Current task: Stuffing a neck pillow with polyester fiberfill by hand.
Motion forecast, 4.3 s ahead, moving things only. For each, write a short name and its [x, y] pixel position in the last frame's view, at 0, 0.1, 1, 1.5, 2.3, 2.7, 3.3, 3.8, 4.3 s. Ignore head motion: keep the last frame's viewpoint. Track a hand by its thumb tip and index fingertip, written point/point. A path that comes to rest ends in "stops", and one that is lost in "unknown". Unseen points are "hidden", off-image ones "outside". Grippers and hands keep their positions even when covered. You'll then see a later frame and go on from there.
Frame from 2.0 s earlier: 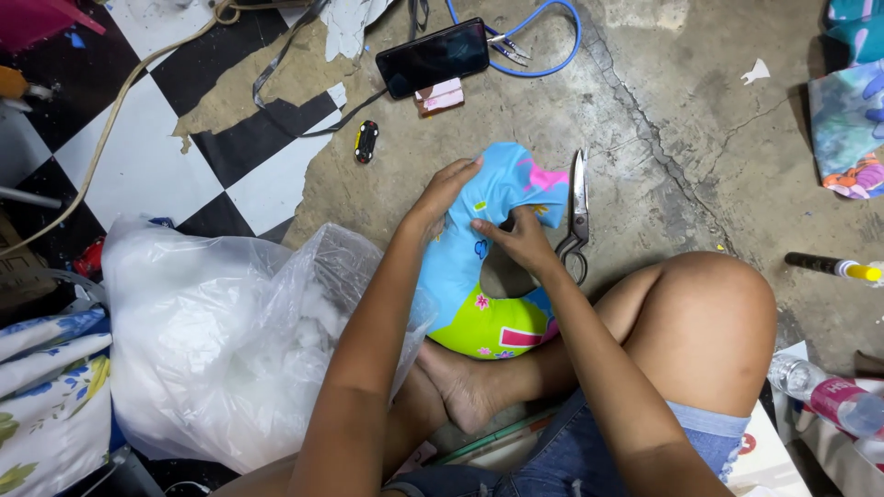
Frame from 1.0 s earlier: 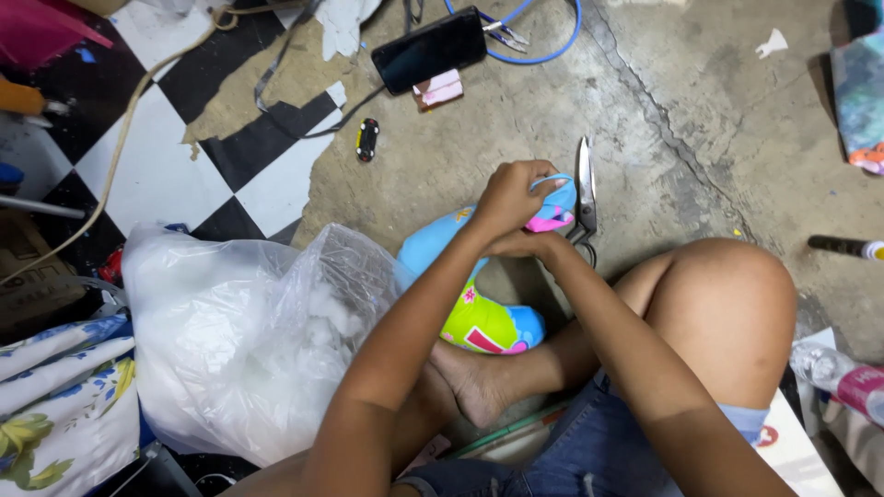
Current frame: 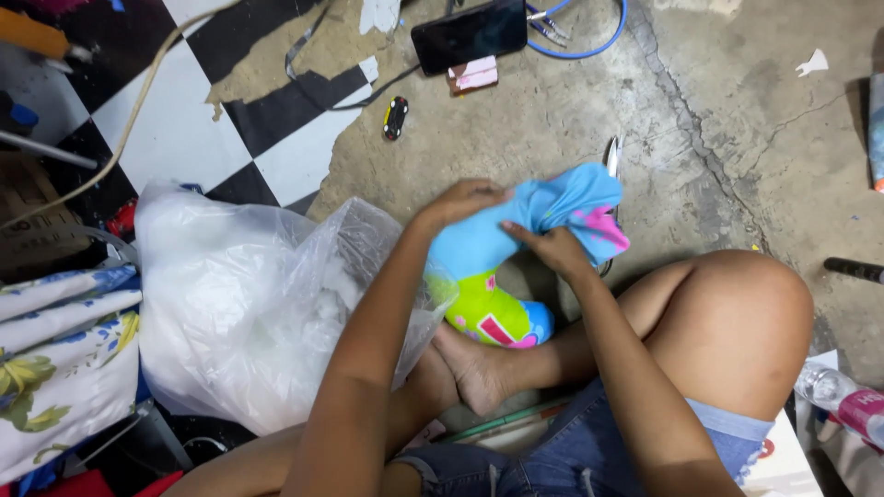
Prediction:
blue and green neck pillow: [481, 243] [479, 232] [508, 213] [509, 208] [502, 212] [513, 218] [483, 214] [488, 208] [507, 229]
left hand: [511, 197]/[507, 194] [529, 181]/[522, 181] [491, 202]/[485, 182] [498, 207]/[496, 178] [493, 211]/[489, 180] [521, 244]/[518, 203] [520, 248]/[517, 206] [522, 251]/[509, 206] [512, 221]/[504, 189]
right hand: [493, 224]/[516, 209] [498, 221]/[523, 211] [496, 237]/[514, 213] [491, 230]/[525, 225] [516, 203]/[515, 224] [546, 178]/[541, 204] [516, 165]/[557, 185] [530, 178]/[547, 178] [416, 318]/[411, 309]

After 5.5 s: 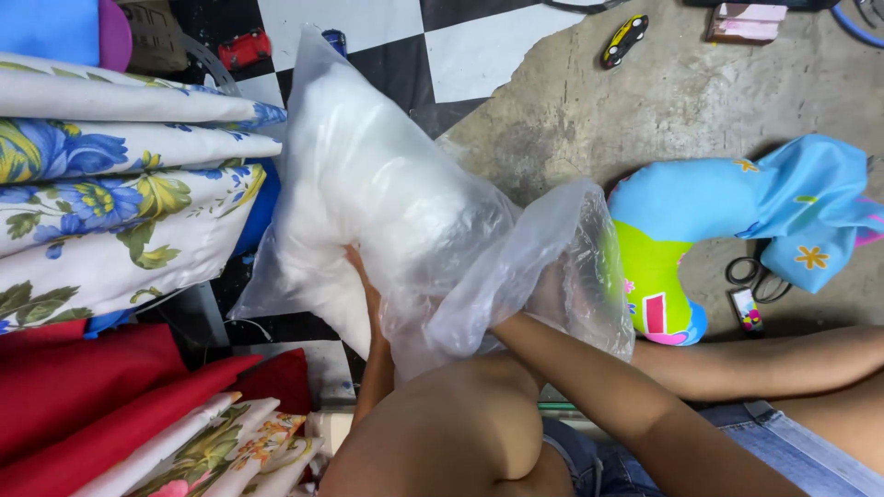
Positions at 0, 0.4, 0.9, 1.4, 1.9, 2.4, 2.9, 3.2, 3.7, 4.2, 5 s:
blue and green neck pillow: [698, 204] [698, 204] [698, 204] [698, 204] [698, 204] [701, 234] [682, 244] [673, 243] [704, 252] [710, 216] [696, 211]
clear plastic bag of fiberfill: [421, 228] [436, 216] [445, 218] [449, 236] [446, 253] stops
clump of white fiberfill: hidden hidden hidden outside outside outside [838, 257] [824, 238] [817, 240] [847, 234] [802, 260]
left hand: [341, 248]/[360, 219] [507, 317]/[464, 247] [479, 285]/[468, 219] [448, 315]/[442, 285] [816, 288]/[829, 289] [856, 179]/outside [873, 158]/[868, 140] [845, 149]/[836, 125] outside outside [832, 278]/outside
right hand: [436, 282]/[436, 276] [463, 289]/[466, 285] [523, 282]/[529, 283] outside outside [876, 251]/outside [849, 258]/outside [847, 250]/[850, 227] [833, 251]/[872, 211] [847, 235]/[877, 229] [838, 215]/[837, 218]

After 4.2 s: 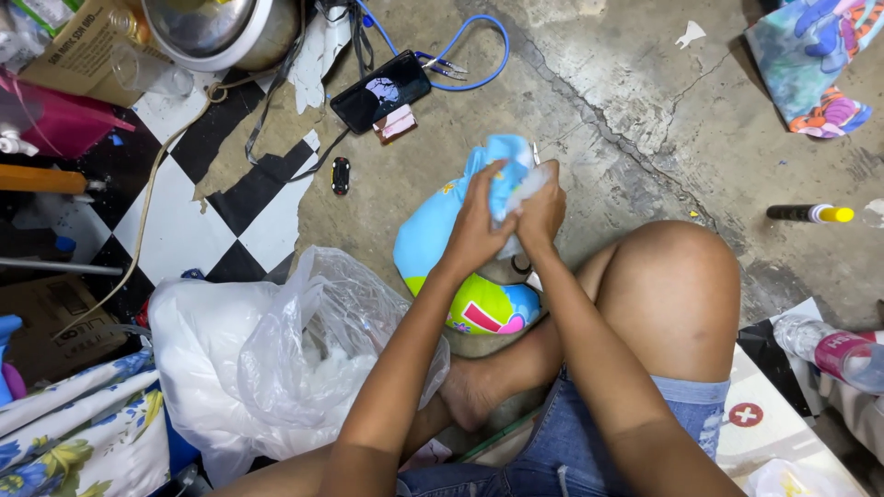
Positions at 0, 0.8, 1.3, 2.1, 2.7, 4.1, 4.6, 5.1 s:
blue and green neck pillow: [435, 235] [425, 237] [436, 254] [417, 246] [433, 267] [438, 254] [441, 259] [414, 261]
clump of white fiberfill: [522, 193] [502, 229] [488, 199] [480, 211] [474, 220] hidden hidden hidden
left hand: [521, 210]/[506, 160] [494, 239]/[509, 187] [483, 181]/[486, 156] [487, 209]/[486, 180] [426, 197]/[422, 201] [462, 165]/[459, 164] [449, 164]/[455, 169] [497, 194]/[505, 194]
right hand: [522, 194]/[536, 179] [493, 191]/[500, 191] [487, 194]/[503, 171] [467, 196]/[484, 181] [473, 233]/[479, 222] [427, 221]/[448, 217] [435, 215]/[456, 201] [436, 258]/[448, 239]

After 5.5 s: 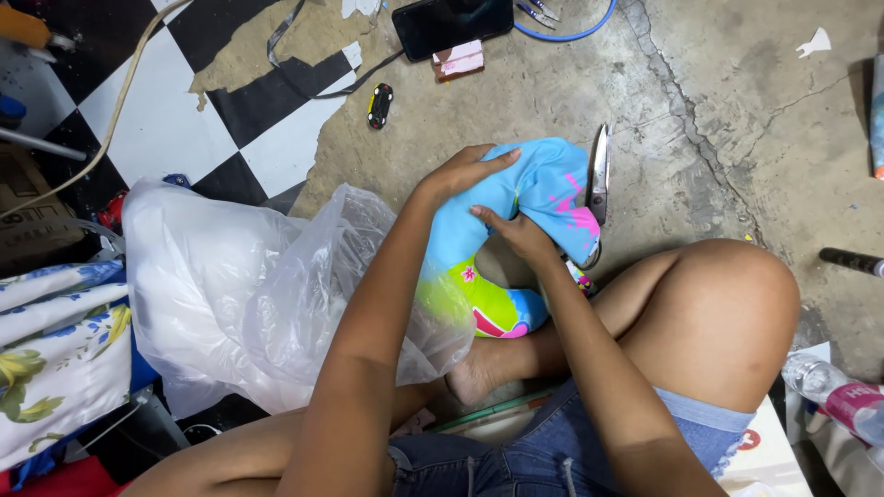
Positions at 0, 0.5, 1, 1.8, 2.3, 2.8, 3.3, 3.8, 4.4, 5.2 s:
blue and green neck pillow: [461, 229] [463, 229] [460, 237] [470, 230] [462, 232] [455, 235] [463, 253] [463, 239] [468, 242] [466, 232]
left hand: [525, 152]/[516, 160] [521, 145]/[520, 153] [508, 199]/[488, 190] [512, 147]/[509, 155] [510, 173]/[490, 180] [476, 172]/[472, 176] [496, 219]/[491, 183] [505, 191]/[490, 192] [497, 168]/[485, 151] [503, 244]/[501, 196]
right hand: [454, 204]/[492, 174] [462, 213]/[484, 182] [474, 208]/[505, 197] [466, 234]/[493, 202] [483, 202]/[504, 185] [455, 208]/[489, 226] [465, 186]/[487, 214] [488, 171]/[512, 189] [477, 214]/[501, 185] [489, 195]/[504, 209]

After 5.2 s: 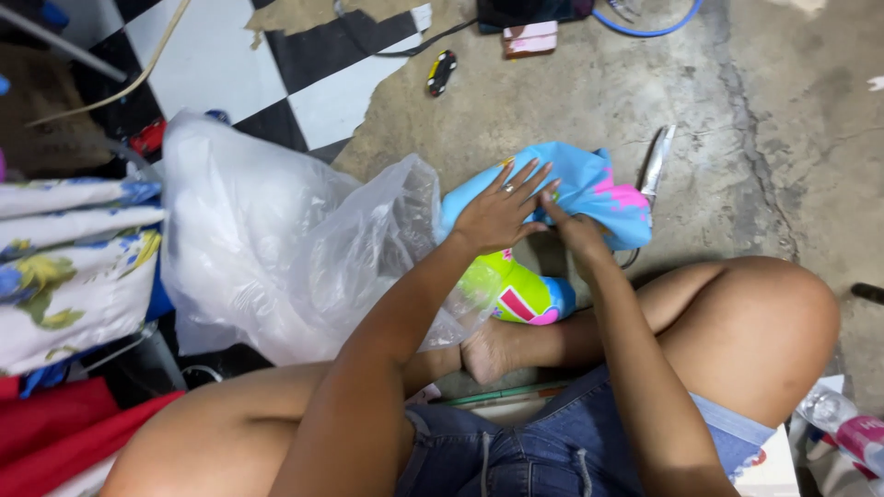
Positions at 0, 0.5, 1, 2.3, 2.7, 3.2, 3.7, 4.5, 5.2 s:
blue and green neck pillow: [508, 214] [511, 198] [511, 198] [511, 198] [511, 198] [486, 205] [477, 206] [501, 197] [502, 197]
clear plastic bag of fiberfill: [297, 248] [297, 248] [304, 254] [333, 258] [339, 266] stops
clump of white fiberfill: hidden hidden hidden [847, 214] [800, 150] [740, 149] [576, 213] [604, 204] [586, 214]
left hand: [552, 229]/[558, 180] [438, 212]/[458, 189] [272, 304]/[248, 267] [302, 266]/[306, 271] [498, 209]/[519, 206] [580, 162]/[584, 133] [567, 167]/[573, 130] [608, 187]/[620, 189] [592, 197]/[641, 170]
right hand: [554, 175]/[557, 194] [411, 247]/[415, 228] [365, 275]/[368, 275] [851, 250]/[860, 246] [742, 190]/[821, 129] [733, 168]/[775, 135] [581, 209]/[599, 190] [612, 198]/[629, 188] [594, 190]/[596, 184]

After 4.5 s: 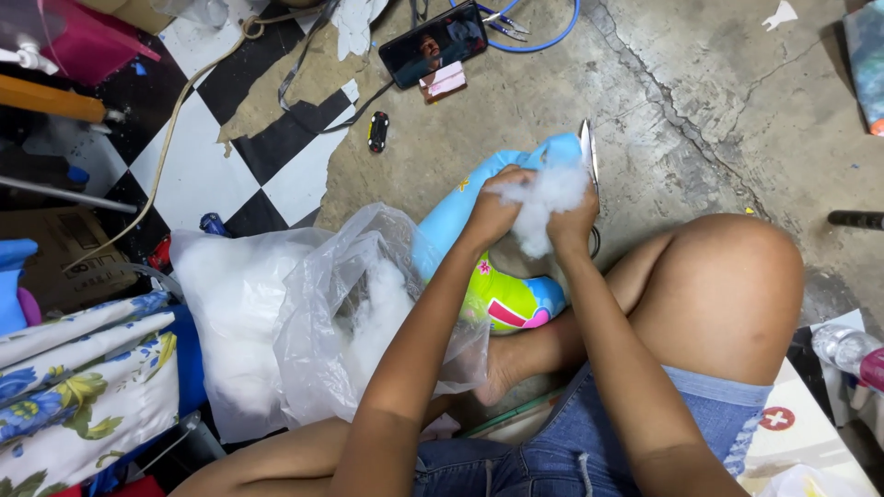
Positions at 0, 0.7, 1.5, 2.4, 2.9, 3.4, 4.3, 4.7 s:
clump of white fiberfill: [544, 202] [535, 215] [527, 199] [534, 208] [517, 189] [526, 197] hidden hidden
left hand: [532, 187]/[543, 186] [520, 200]/[551, 165] [514, 188]/[503, 133] [528, 176]/[531, 164] [509, 165]/[496, 147] [530, 170]/[529, 171] [548, 146]/[543, 160] [486, 121]/[477, 96]
right hand: [550, 195]/[562, 181] [534, 192]/[537, 185] [521, 192]/[541, 179] [521, 188]/[541, 163] [556, 177]/[539, 171] [523, 177]/[527, 168] [491, 191]/[508, 161] [497, 181]/[506, 177]

